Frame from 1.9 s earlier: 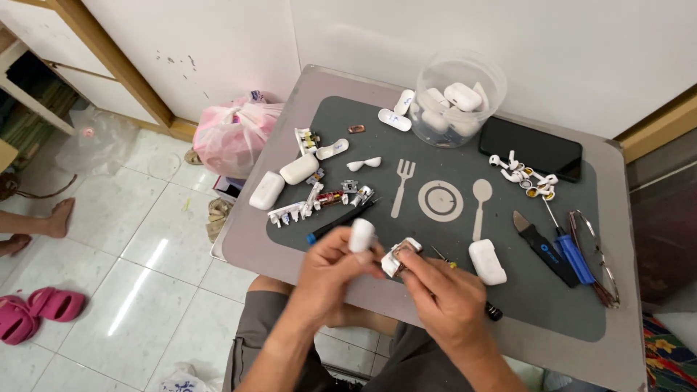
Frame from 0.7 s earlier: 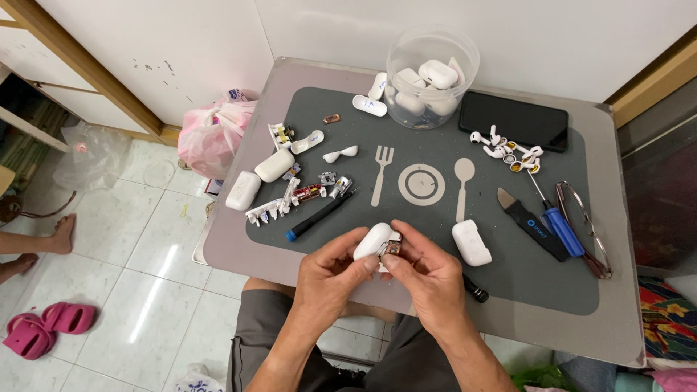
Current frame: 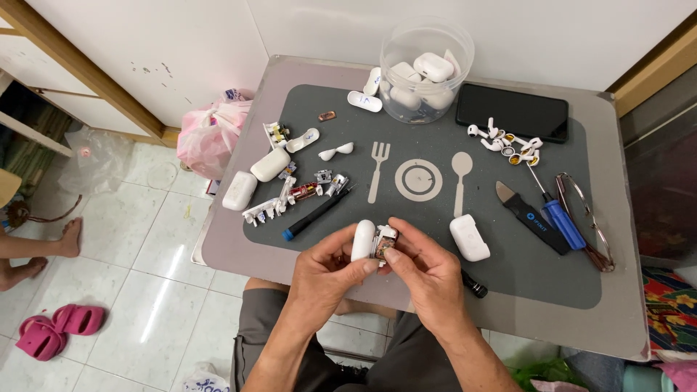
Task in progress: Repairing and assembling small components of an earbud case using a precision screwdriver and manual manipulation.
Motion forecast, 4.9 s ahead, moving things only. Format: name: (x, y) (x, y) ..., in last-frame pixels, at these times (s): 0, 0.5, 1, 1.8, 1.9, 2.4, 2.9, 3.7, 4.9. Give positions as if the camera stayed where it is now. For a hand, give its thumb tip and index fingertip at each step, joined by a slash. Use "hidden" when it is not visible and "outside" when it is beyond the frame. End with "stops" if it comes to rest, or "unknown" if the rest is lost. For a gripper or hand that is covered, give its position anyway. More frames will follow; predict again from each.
left hand: (374, 270)/(367, 230) (369, 275)/(361, 222) (368, 275)/(362, 223) (365, 269)/(363, 232) (364, 268)/(361, 231) (376, 272)/(369, 230) (369, 271)/(366, 232) (363, 266)/(362, 227) (360, 260)/(360, 226)
right hand: (390, 260)/(390, 223) (382, 265)/(384, 227) (382, 265)/(383, 229) (387, 267)/(387, 231) (386, 267)/(384, 233) (389, 271)/(390, 231) (388, 273)/(388, 235) (394, 264)/(395, 224) (383, 272)/(379, 236)

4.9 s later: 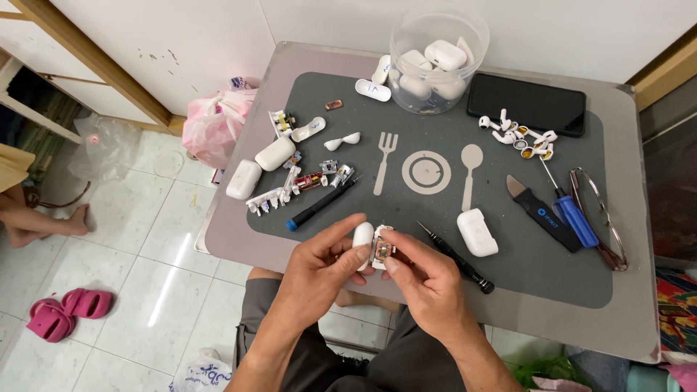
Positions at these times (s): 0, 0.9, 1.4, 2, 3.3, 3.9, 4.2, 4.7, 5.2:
white earbud case lid: (363, 243) (372, 245) (368, 240) (389, 257) (371, 237) (364, 235) (369, 239) (370, 241) (374, 243)
earbud case inner assembly with exposed electronics: (382, 248) (390, 251) (396, 243) (404, 235) (394, 235) (391, 239) stops
left hand: (365, 255)/(366, 219) (375, 260)/(376, 224) (370, 256)/(367, 218) (392, 277)/(392, 235) (367, 253)/(363, 212) (363, 249)/(360, 213) (366, 255)/(369, 223) (372, 261)/(374, 233) (378, 261)/(379, 235)
right hand: (389, 267)/(386, 230) (394, 260)/(387, 226) (400, 252)/(400, 224) (409, 251)/(406, 211) (394, 257)/(405, 210) (402, 253)/(405, 215) (404, 258)/(402, 218) (408, 253)/(402, 220) (405, 252)/(403, 221)

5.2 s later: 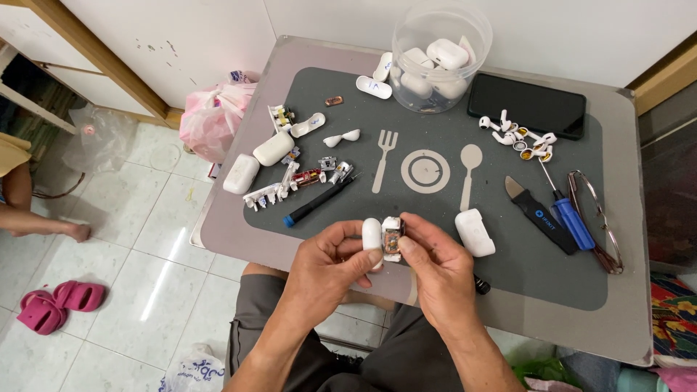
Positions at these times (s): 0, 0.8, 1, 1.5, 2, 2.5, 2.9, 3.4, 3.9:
white earbud case lid: (372, 240) (377, 241) (379, 242) (376, 238) (370, 233) (368, 243) (354, 240) stops
left hand: (376, 256)/(378, 232) (387, 265)/(389, 243) (386, 264)/(390, 247) (383, 257)/(385, 242) (380, 254)/(380, 227) (373, 256)/(378, 241) (347, 241)/(354, 211) (350, 242)/(353, 198) (352, 245)/(353, 197)
right hand: (404, 249)/(402, 219) (408, 261)/(411, 226) (410, 261)/(416, 224) (412, 261)/(416, 223) (423, 242)/(407, 214) (397, 244)/(393, 223) (392, 249)/(393, 223) (384, 262)/(382, 226) (380, 263)/(382, 226)

